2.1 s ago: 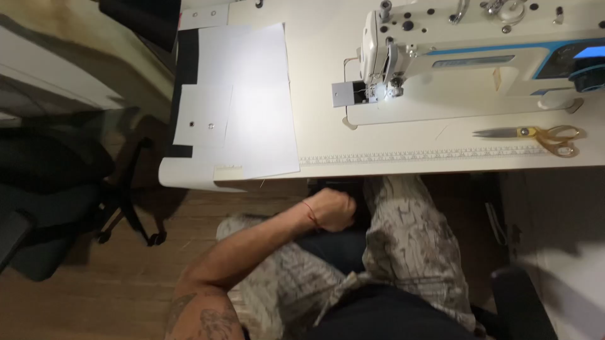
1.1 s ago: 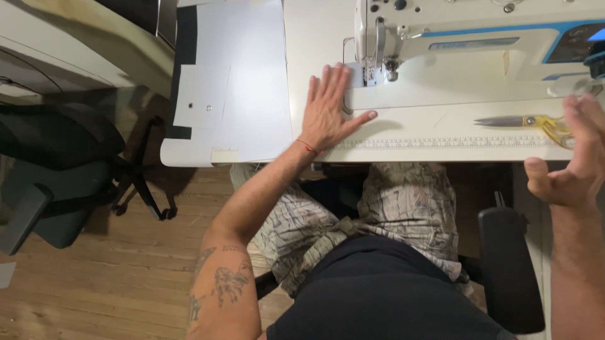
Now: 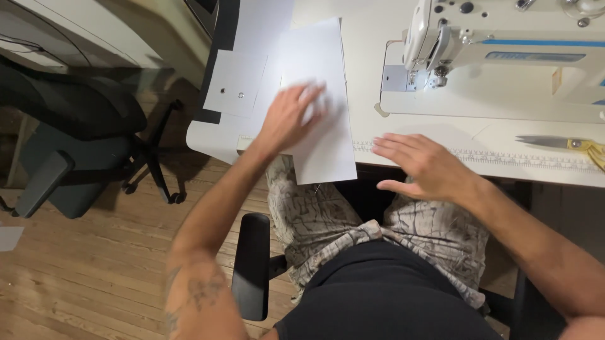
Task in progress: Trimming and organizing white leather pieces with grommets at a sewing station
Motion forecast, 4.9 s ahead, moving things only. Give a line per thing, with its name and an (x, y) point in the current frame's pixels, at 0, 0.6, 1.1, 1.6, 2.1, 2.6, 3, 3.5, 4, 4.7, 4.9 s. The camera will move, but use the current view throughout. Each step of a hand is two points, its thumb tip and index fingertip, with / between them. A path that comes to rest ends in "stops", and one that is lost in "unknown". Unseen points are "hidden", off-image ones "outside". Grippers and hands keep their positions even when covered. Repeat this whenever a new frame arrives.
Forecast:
white leather piece: (317, 104) (371, 142) (385, 120) (385, 112) (384, 111) (386, 119) (379, 143) (369, 140) (369, 136) (376, 129) (377, 128)
left hand: (324, 115)/(324, 91) (390, 118)/(391, 85) (404, 109)/(404, 86) (405, 103)/(405, 82) (405, 103)/(406, 80) (404, 106)/(407, 79) (400, 107)/(400, 78) (400, 113)/(404, 85) (400, 113)/(403, 84) (403, 110)/(407, 80) (403, 110)/(407, 80)
right hand: (377, 187)/(372, 152) (383, 191)/(380, 143) (390, 178)/(394, 133) (390, 173)/(395, 127) (390, 173)/(394, 125) (395, 169)/(399, 137) (393, 167)/(403, 139) (446, 162)/(463, 127) (539, 155)/(584, 122) (542, 148)/(576, 123) (543, 146)/(576, 122)

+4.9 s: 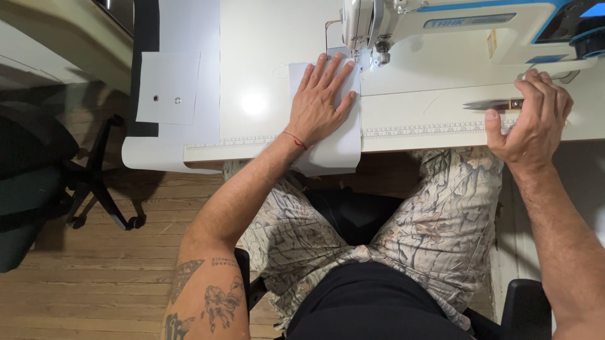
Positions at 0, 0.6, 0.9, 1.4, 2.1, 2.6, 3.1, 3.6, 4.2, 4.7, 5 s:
white leather piece: (326, 120) (325, 119) (326, 115) (325, 112) (326, 109) (326, 105) (327, 102) (327, 100) stops
left hand: (353, 94)/(352, 62) (353, 92)/(352, 59) (354, 88)/(351, 55) (353, 81)/(349, 48) (363, 85)/(348, 41) (368, 94)/(346, 29) (369, 96)/(345, 25) (343, 60)/(347, 28) (348, 50)/(345, 42) (345, 46)/(343, 36) (347, 44)/(341, 33)
right hand: (491, 112)/(516, 83) (360, 186)/(362, 136) (350, 178)/(353, 133) (346, 177)/(353, 128) (342, 170)/(354, 118) (341, 166)/(354, 113) (340, 164)/(354, 111) (340, 163)/(354, 109) (339, 161)/(352, 108) (339, 157)/(355, 104) (338, 155)/(355, 102)

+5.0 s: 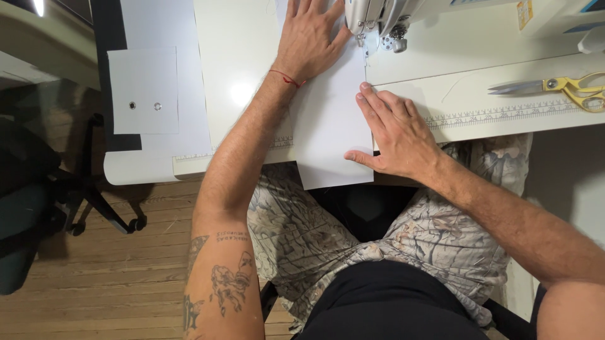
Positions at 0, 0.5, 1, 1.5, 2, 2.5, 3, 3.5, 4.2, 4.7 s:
white leather piece: (329, 89) (332, 84) (332, 81) (326, 76) stops
left hand: (346, 24)/(339, 10) (357, 61)/(355, 26) (358, 55)/(351, 27) (356, 51)/(346, 25) (355, 48)/(345, 21) (358, 49)/(347, 24) (357, 50)/(346, 25) (358, 48)/(346, 23) (358, 50)/(350, 22) (359, 57)/(350, 19)
right hand: (344, 157)/(360, 95) (345, 153)/(362, 89) (351, 154)/(365, 92) (516, 87)/(560, 41) (514, 89)/(553, 47) (518, 86)/(542, 62) (518, 86)/(548, 53) (516, 87)/(546, 59) (516, 91)/(565, 41) (505, 102)/(588, 39)

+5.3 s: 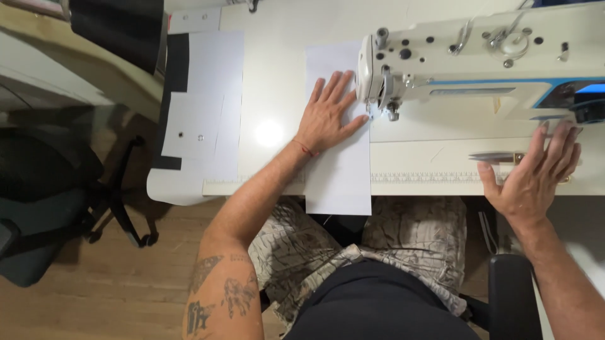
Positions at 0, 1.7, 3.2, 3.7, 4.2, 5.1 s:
white leather piece: (337, 127) (305, 136) (300, 125) hidden hidden (309, 130)
yellow-handled scissors: (517, 158) (528, 198) hidden hidden hidden (351, 129)
left hand: (366, 116)/(360, 88) (334, 133)/(311, 95) (305, 139)/(258, 113) unknown
right hand: (480, 163)/(541, 125) (530, 222)/(542, 224) unknown

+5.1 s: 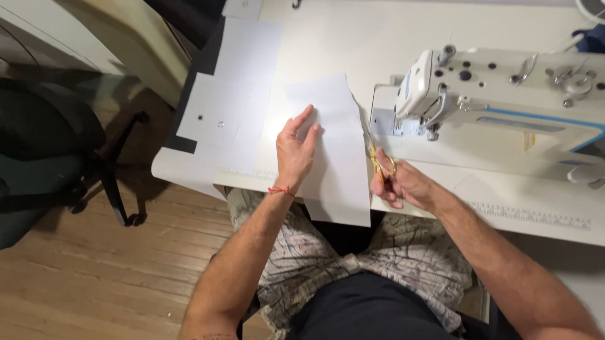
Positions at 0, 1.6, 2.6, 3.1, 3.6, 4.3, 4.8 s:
white leather piece: (333, 149) (303, 157) hidden hidden hidden (391, 224) (357, 197)
yellow-handled scissors: (374, 156) (372, 179) hidden hidden hidden outside outside
left hand: (317, 127)/(313, 104) (284, 160)/(224, 98) unknown
right hand: (379, 148)/(377, 196) (371, 223)/(384, 216) unknown

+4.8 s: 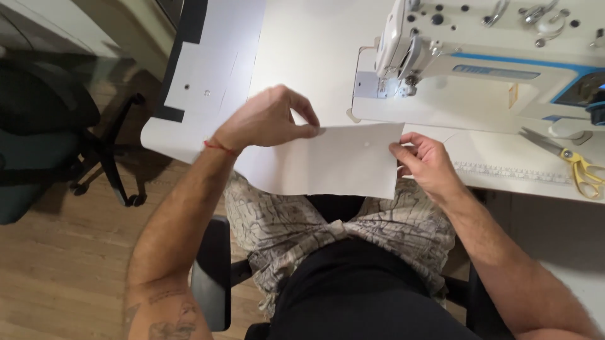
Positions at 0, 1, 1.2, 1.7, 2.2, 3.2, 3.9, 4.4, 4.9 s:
white leather piece: (320, 161) (333, 117) (328, 117) (329, 117) (330, 113) (349, 92) (354, 81) (354, 83) (356, 78)
left hand: (313, 139)/(316, 132) (350, 151)/(350, 118) (362, 140)/(355, 105) (358, 90)/(357, 100) (352, 71)/(359, 72) (376, 133)/(379, 103) (372, 124)/(381, 92) stops
right hand: (394, 149)/(395, 149) (373, 167)/(374, 166) (379, 164)/(385, 155) (377, 163)/(386, 158) (377, 163)/(386, 157) (392, 151)/(390, 148) (380, 160)/(380, 141) (378, 162)/(379, 141) (386, 165)/(380, 159)

